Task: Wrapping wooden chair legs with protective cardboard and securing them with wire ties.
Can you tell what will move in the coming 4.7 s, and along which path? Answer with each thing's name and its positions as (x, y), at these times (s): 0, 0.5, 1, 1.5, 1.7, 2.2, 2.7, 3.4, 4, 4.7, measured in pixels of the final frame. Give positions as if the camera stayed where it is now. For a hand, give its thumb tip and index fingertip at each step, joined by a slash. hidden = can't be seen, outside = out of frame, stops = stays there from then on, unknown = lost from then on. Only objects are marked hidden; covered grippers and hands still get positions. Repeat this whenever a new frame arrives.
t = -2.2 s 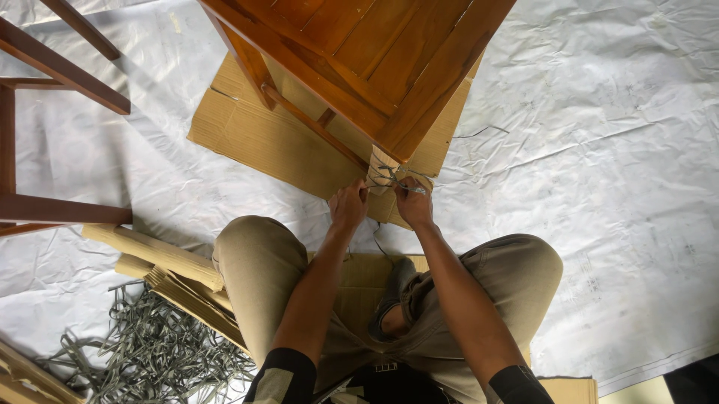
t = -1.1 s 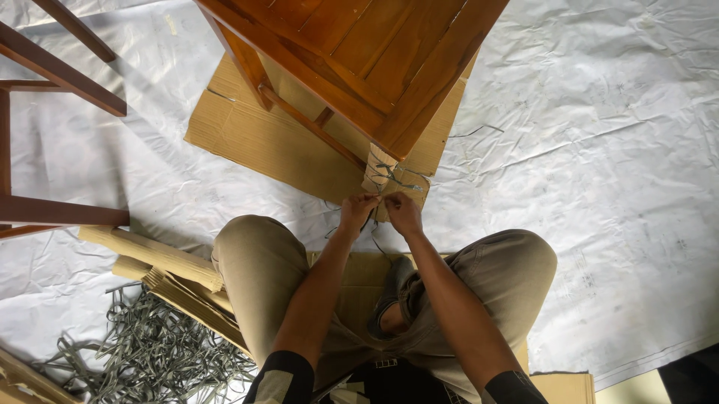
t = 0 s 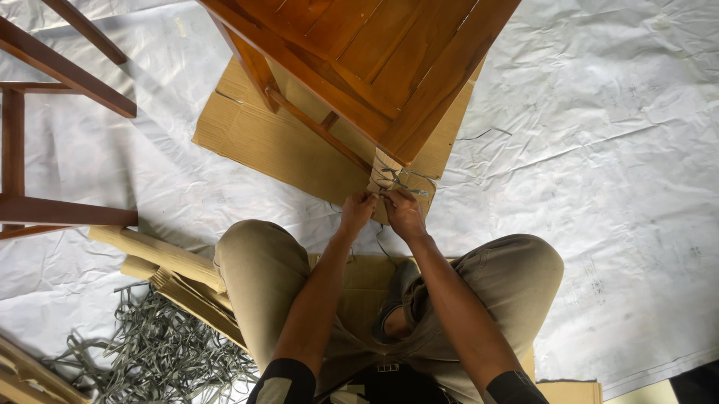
left hand: (376, 200)/(377, 205) (383, 194)/(380, 199) (383, 193)/(383, 195) (382, 195)/(383, 202) (380, 196)/(379, 203) (384, 201)/(382, 199) (376, 198)/(378, 198) (370, 195)/(371, 195) (366, 207)/(365, 202) (343, 228)/(344, 223)
right hand: (384, 199)/(379, 194) (384, 197)/(383, 196) (386, 195)/(385, 195) (388, 196)/(385, 194) (386, 197)/(383, 197) (390, 202)/(384, 198) (393, 196)/(393, 195) (401, 200)/(403, 201) (401, 218)/(405, 219) (392, 207)/(394, 204)

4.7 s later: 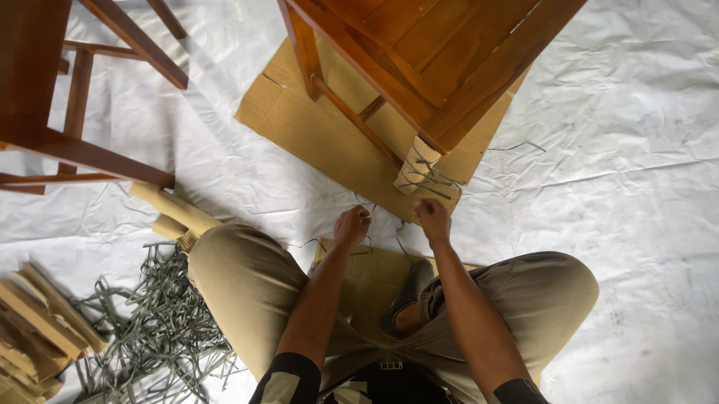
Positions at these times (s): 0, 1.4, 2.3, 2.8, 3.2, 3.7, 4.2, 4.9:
grey tie strip: hidden hidden hidden hidden (179, 296) (249, 242) (307, 223) (373, 222)
left hand: (366, 220)/(367, 216) (292, 271)/(291, 265) (221, 287)/(212, 283) (233, 303)/(220, 307) (201, 280)/(201, 280) (235, 236)/(244, 228) (288, 210)/(299, 205) (331, 212)/(336, 214)
right hand: (417, 205)/(419, 204) (341, 265)/(337, 262) (311, 272)/(308, 264) (319, 267)/(319, 262) (314, 270)/(313, 265) (301, 240)/(298, 235) (320, 224)/(322, 224) (422, 211)/(419, 218)

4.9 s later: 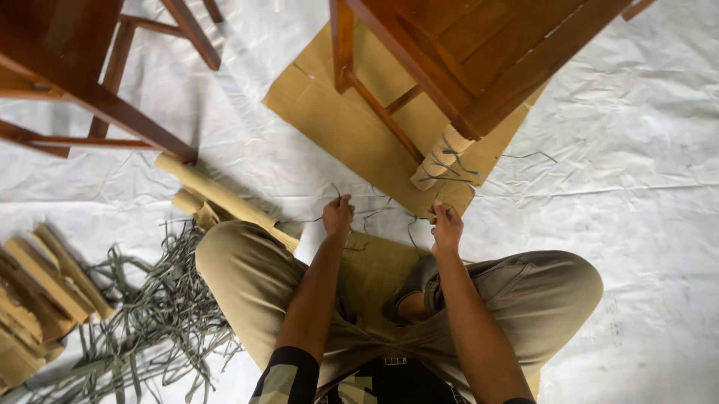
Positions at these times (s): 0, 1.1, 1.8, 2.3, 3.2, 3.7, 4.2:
grey tie strip: (388, 209) (414, 217) (401, 214) (413, 201) hidden hidden (415, 188)
left hand: (347, 196)/(351, 200) (416, 213)/(412, 210) (379, 181)/(383, 184) (369, 175)/(372, 177) (403, 176)/(400, 159) (406, 171)/(404, 173) (397, 182)/(396, 184)
right hand: (438, 201)/(434, 208) (415, 218)/(415, 220) (412, 220)/(415, 223) (450, 218)/(450, 220) (440, 167)/(441, 170) (436, 175)/(439, 177) (435, 190)/(433, 192)

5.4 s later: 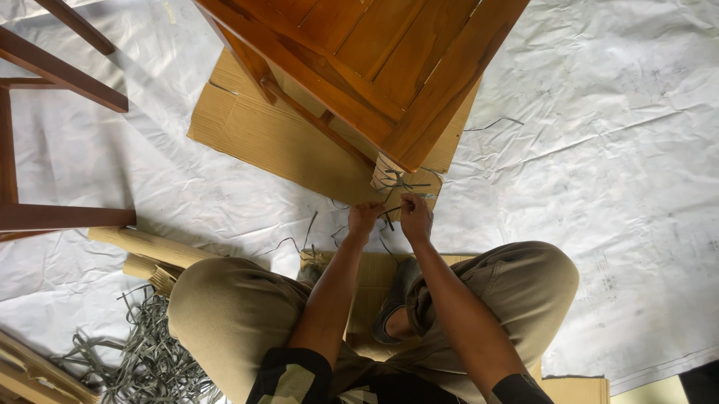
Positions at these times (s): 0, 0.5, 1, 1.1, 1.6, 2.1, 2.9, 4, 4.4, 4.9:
grey tie strip: (391, 209) (384, 211) (381, 215) (381, 213) (379, 207) (382, 207) (381, 207) (380, 199) (381, 201) (378, 205)
left hand: (384, 219)/(380, 217) (389, 217)/(388, 212) (378, 220)/(379, 218) (377, 219)/(378, 218) (377, 205)/(376, 209) (377, 208)/(378, 206) (380, 212)/(379, 211) (360, 195)/(358, 196) (368, 202)/(368, 204) (374, 205)/(371, 207)
right hand: (405, 204)/(402, 196) (385, 207)/(385, 201) (388, 207)/(383, 202) (389, 208)/(382, 203) (385, 209)/(384, 208) (386, 208)/(388, 206) (385, 210)/(383, 209) (400, 197)/(404, 202) (392, 214)/(390, 204) (383, 209)/(380, 204)

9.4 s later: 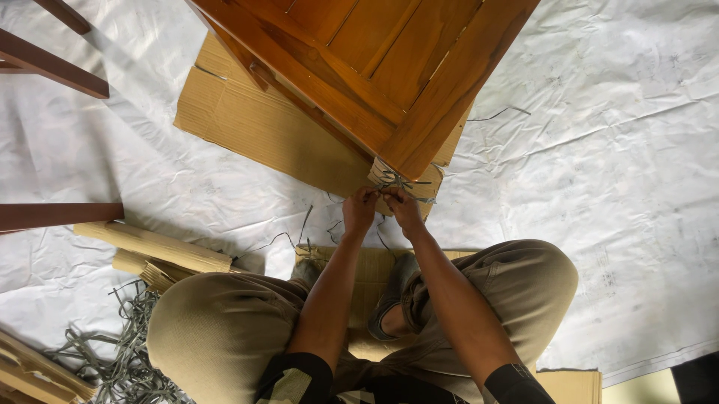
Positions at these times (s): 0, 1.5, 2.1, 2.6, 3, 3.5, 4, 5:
wooden chair with slatted seat: (368, 50) (368, 50) (368, 50) (368, 50) (368, 50) (368, 50) (368, 50) (330, 17)
grey tie strip: (380, 191) (390, 183) (383, 175) stops
left hand: (375, 195)/(375, 192) (377, 181)/(373, 177) (374, 188)/(372, 190) (359, 210)/(360, 209) (363, 214)/(364, 215) (364, 203)/(361, 204) (356, 172)/(354, 165) (305, 46)/(307, 54)
right hand: (385, 198)/(383, 192) (399, 201)/(399, 200) (399, 213)/(395, 213) (375, 225)/(369, 223) (363, 235)/(358, 235) (370, 235)/(374, 231) (403, 177)/(402, 178) (369, 150)/(412, 131)

